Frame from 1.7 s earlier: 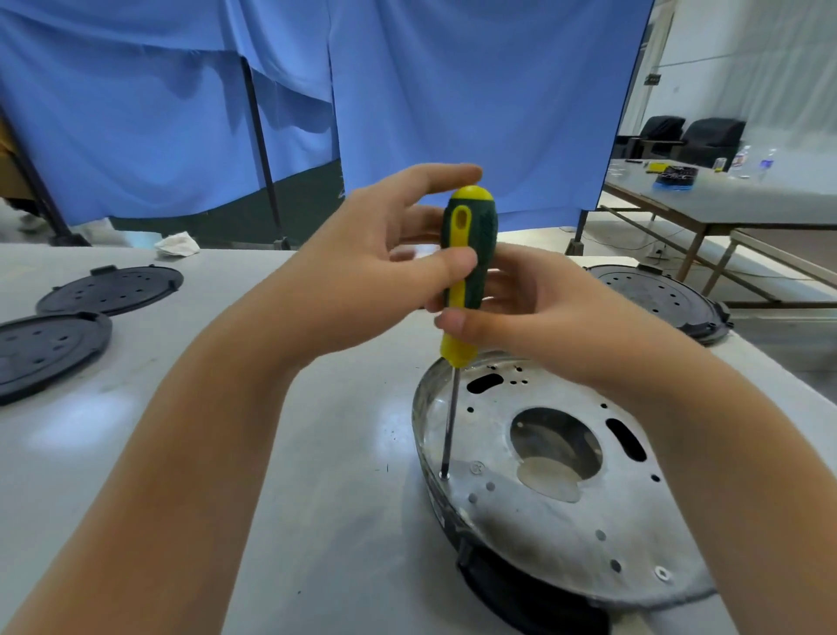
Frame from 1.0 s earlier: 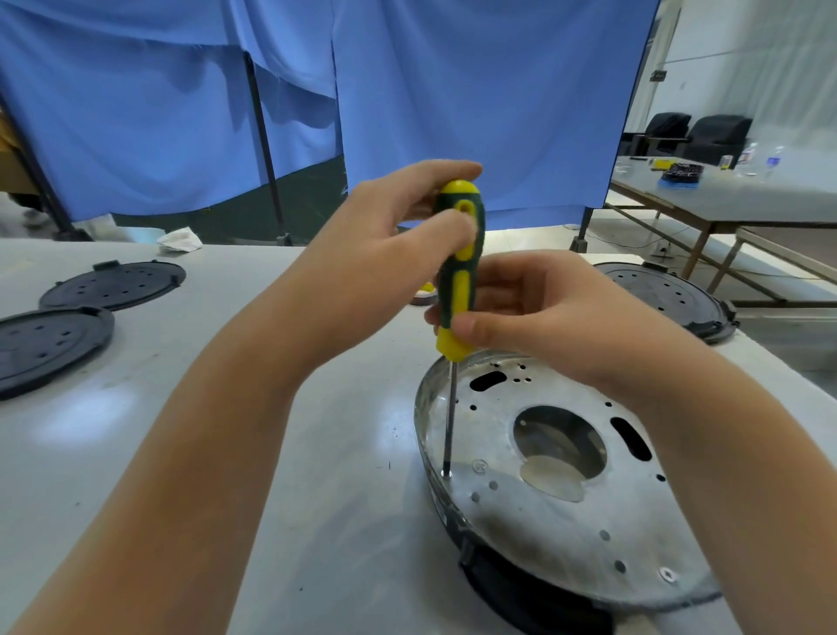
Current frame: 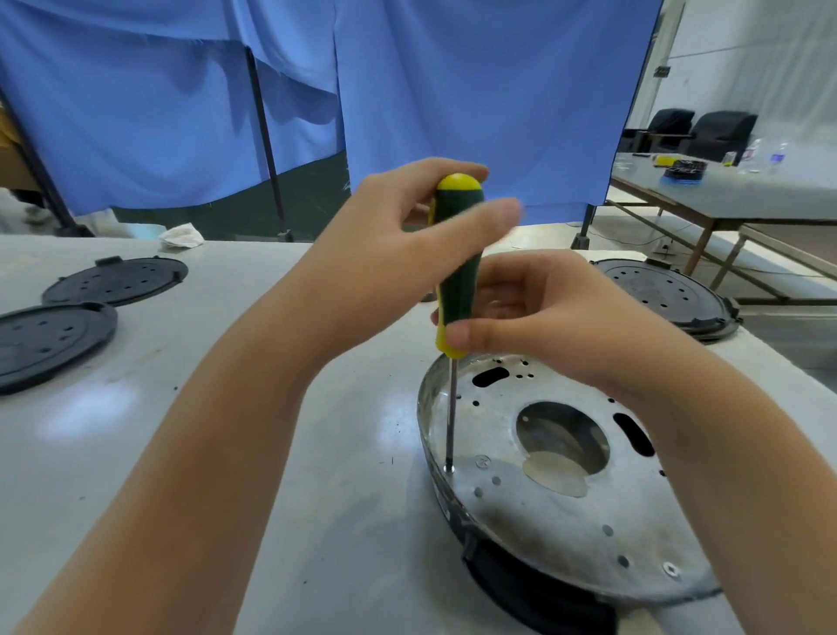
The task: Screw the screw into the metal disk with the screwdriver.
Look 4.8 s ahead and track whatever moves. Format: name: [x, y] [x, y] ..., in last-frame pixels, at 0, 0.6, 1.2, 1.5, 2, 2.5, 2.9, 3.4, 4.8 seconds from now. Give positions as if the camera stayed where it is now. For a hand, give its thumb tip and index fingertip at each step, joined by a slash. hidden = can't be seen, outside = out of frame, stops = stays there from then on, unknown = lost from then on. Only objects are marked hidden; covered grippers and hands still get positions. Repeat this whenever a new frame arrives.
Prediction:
left hand: [519, 210]/[511, 179] [542, 230]/[508, 171] [523, 228]/[508, 163] [518, 201]/[521, 155] [520, 206]/[525, 178] [490, 226]/[525, 136] [496, 234]/[500, 154] [531, 227]/[515, 157] [487, 205]/[508, 202]
right hand: [443, 340]/[437, 304] [424, 337]/[437, 314] [413, 336]/[447, 324] [441, 339]/[443, 311] [438, 344]/[432, 308] [449, 349]/[424, 306] [435, 335]/[422, 298] [413, 353]/[438, 322] [429, 368]/[432, 319]

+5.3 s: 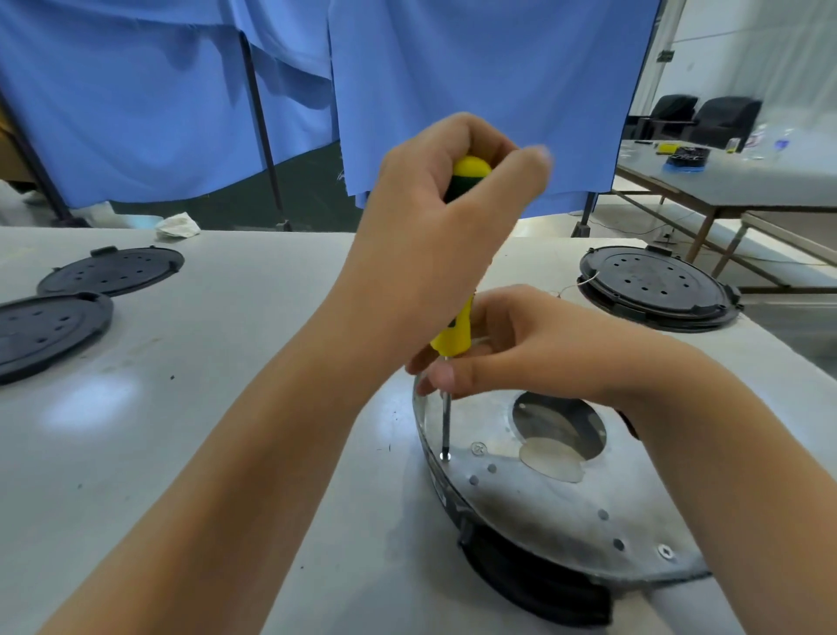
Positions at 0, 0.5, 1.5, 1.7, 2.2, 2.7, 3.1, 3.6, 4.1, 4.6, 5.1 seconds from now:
green and yellow screwdriver: [455, 321] [435, 304] [445, 301] [451, 309] [443, 320] [452, 302] [463, 315] [462, 284] [686, 172] [700, 272] [652, 339]
round metal disk with holes: [570, 450] [570, 450] [570, 450] [570, 450] [570, 450] [570, 450] [570, 450] [570, 450] [577, 445] [524, 445] [469, 455]
silver screw: [445, 457] [446, 457] [445, 459] [445, 458] [445, 459] [446, 459] [445, 461] [378, 492] stops
left hand: [540, 161]/[527, 196] [473, 85]/[445, 202] [514, 139]/[476, 210] [481, 133]/[472, 200] [515, 202]/[446, 230] [497, 148]/[490, 203] [548, 187]/[510, 225] [398, 111]/[481, 172] [470, 346]/[468, 337] [424, 348]/[436, 350] [391, 354]/[404, 350]
right hand: [428, 380]/[412, 359] [441, 352]/[393, 337] [429, 364]/[427, 333] [421, 349]/[438, 323] [410, 403]/[443, 365] [404, 351]/[412, 320] [398, 393]/[423, 385] [426, 287]/[420, 303] [628, 183]/[618, 180] [637, 291]/[679, 306] [624, 374]/[637, 365]

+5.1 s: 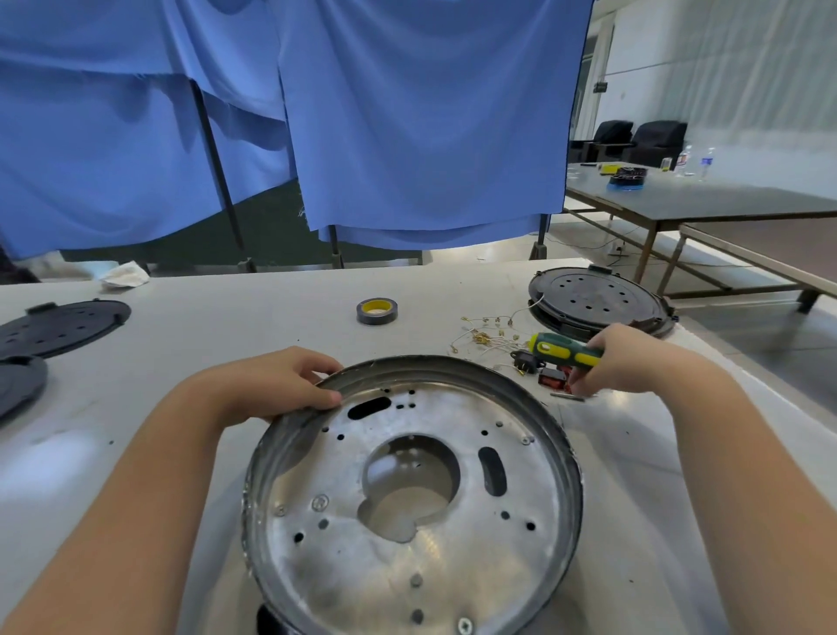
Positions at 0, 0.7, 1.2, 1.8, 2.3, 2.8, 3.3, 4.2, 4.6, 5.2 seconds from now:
green and yellow screwdriver: [591, 359] [574, 373] [555, 314] [520, 351] [497, 362] [467, 368] [457, 375] [464, 357] [487, 349] [493, 350]
round metal disk with holes: [412, 498] [453, 513] [468, 526] [472, 531] [474, 535] [473, 538] [475, 539] [474, 538] stops
silver screw: [566, 397] hidden hidden [494, 392] [452, 402] [436, 408] stops
left hand: [341, 396]/[354, 391] [380, 403]/[390, 406] [393, 411]/[400, 416] [399, 425]/[400, 417] [402, 427]/[405, 414] [402, 429]/[405, 410] [401, 429]/[406, 411] [400, 427]/[403, 415] [430, 395]/[415, 419] [442, 398]/[419, 413]
right hand: [570, 394]/[580, 384] [566, 396]/[571, 390] [513, 338]/[514, 338] [478, 381]/[503, 376] [456, 389]/[456, 386] [425, 392]/[456, 395] [414, 401]/[460, 394] [414, 369]/[458, 377] [450, 361]/[484, 372] [448, 366]/[486, 374]

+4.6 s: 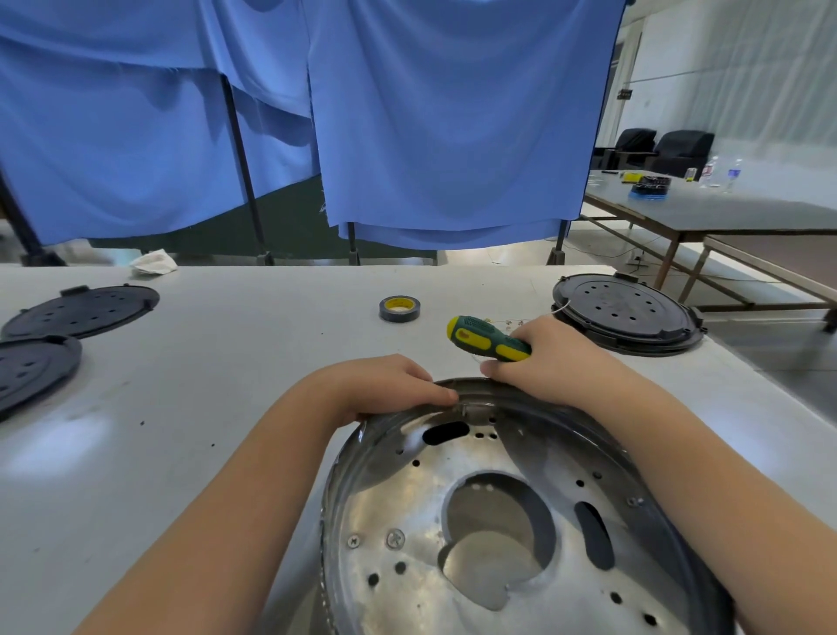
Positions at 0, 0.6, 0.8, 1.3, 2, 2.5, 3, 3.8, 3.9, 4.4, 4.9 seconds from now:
green and yellow screwdriver: [518, 351] [523, 352] [526, 352] [525, 352] [527, 352] [526, 348] [558, 264] [522, 288] [519, 291] [513, 295] [504, 294]
left hand: [458, 394]/[441, 417] [469, 398]/[445, 411] [466, 390]/[446, 382] [470, 392]/[480, 391] [466, 399]/[475, 401] [435, 396]/[477, 407] [457, 388]/[470, 375] [464, 422]/[465, 396] [467, 410]/[465, 389] [467, 399]/[461, 410] [467, 396]/[461, 412]
right hand: [479, 361]/[513, 374] [477, 366]/[516, 375] [478, 364]/[513, 376] [480, 364]/[514, 378] [480, 365]/[514, 377] [476, 359]/[507, 370] [563, 228]/[523, 221] [532, 261]/[512, 248] [527, 265]/[507, 251] [523, 268]/[503, 253] [482, 287]/[508, 254]

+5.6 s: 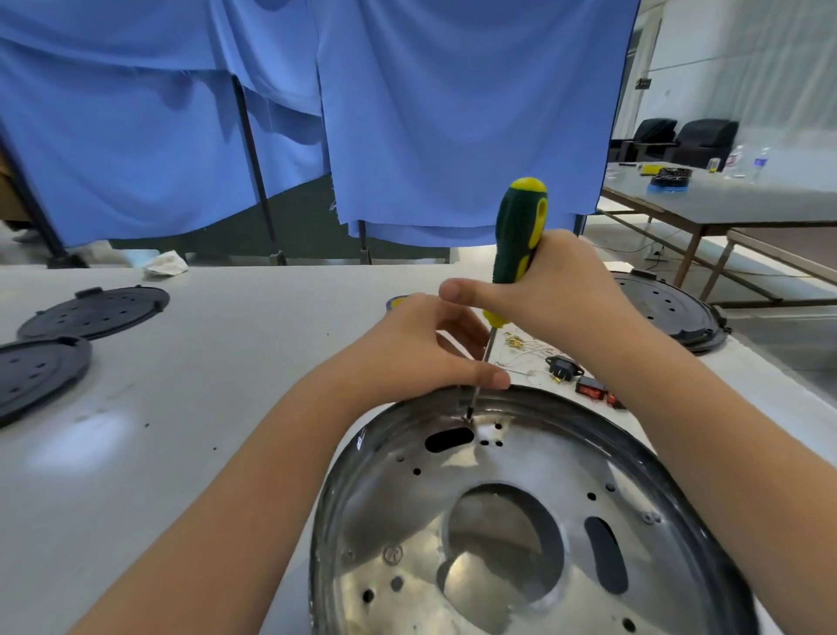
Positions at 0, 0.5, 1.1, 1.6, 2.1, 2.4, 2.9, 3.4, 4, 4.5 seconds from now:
green and yellow screwdriver: [502, 291] [484, 290] [504, 293] [488, 292] [486, 291] [485, 292] [480, 292] [489, 293] stops
left hand: [510, 375]/[490, 341] [478, 353]/[488, 352] [504, 365]/[493, 353] [476, 351]/[498, 343] [484, 350]/[496, 347] [483, 350]/[503, 340] [498, 353]/[484, 348] [487, 348]/[504, 347] [505, 369]/[483, 363] [483, 356]/[494, 353]
right hand: [433, 288]/[521, 284] [490, 293]/[464, 254] [459, 303]/[494, 290] [486, 297]/[471, 261] [488, 277]/[466, 261] [490, 289]/[475, 259] [483, 294]/[471, 265] [491, 296]/[469, 268] [463, 300]/[472, 276] [491, 290]/[468, 264]

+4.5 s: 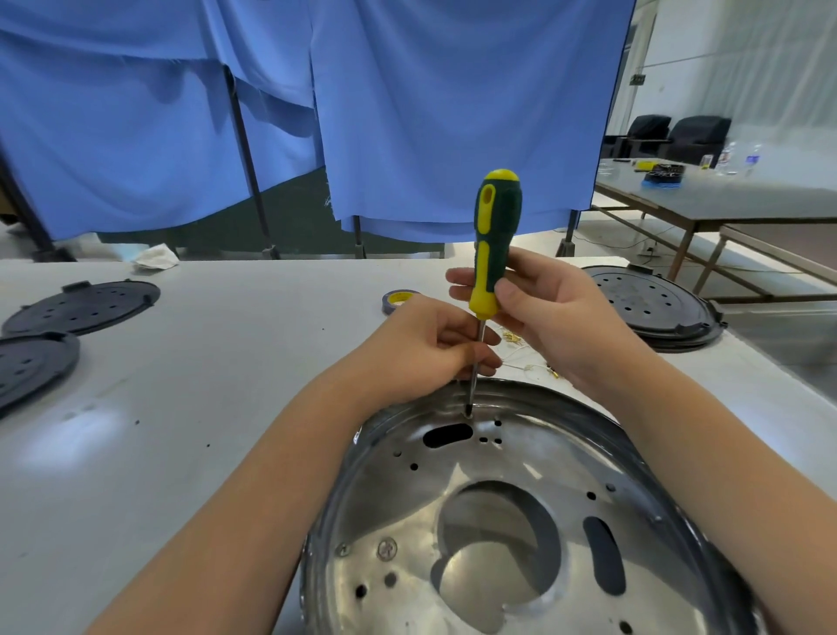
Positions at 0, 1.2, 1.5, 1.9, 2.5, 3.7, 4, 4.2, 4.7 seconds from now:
green and yellow screwdriver: [487, 285] [504, 286] [492, 286] [498, 287] [500, 287] [490, 287] [482, 285] [494, 285] [490, 287]
left hand: [482, 350]/[493, 346] [493, 360]/[500, 346] [484, 349]/[497, 343] [503, 359]/[501, 351] [509, 365]/[492, 350] [500, 357]/[487, 345] [490, 354]/[485, 347] [490, 358]/[496, 346] [488, 347]/[505, 342]
right hand: [491, 283]/[468, 256] [467, 303]/[499, 270] [488, 289]/[472, 253] [462, 301]/[469, 264] [461, 305]/[478, 268] [462, 310]/[475, 287] [479, 291]/[462, 258] [468, 304]/[473, 262] [483, 276]/[469, 257]

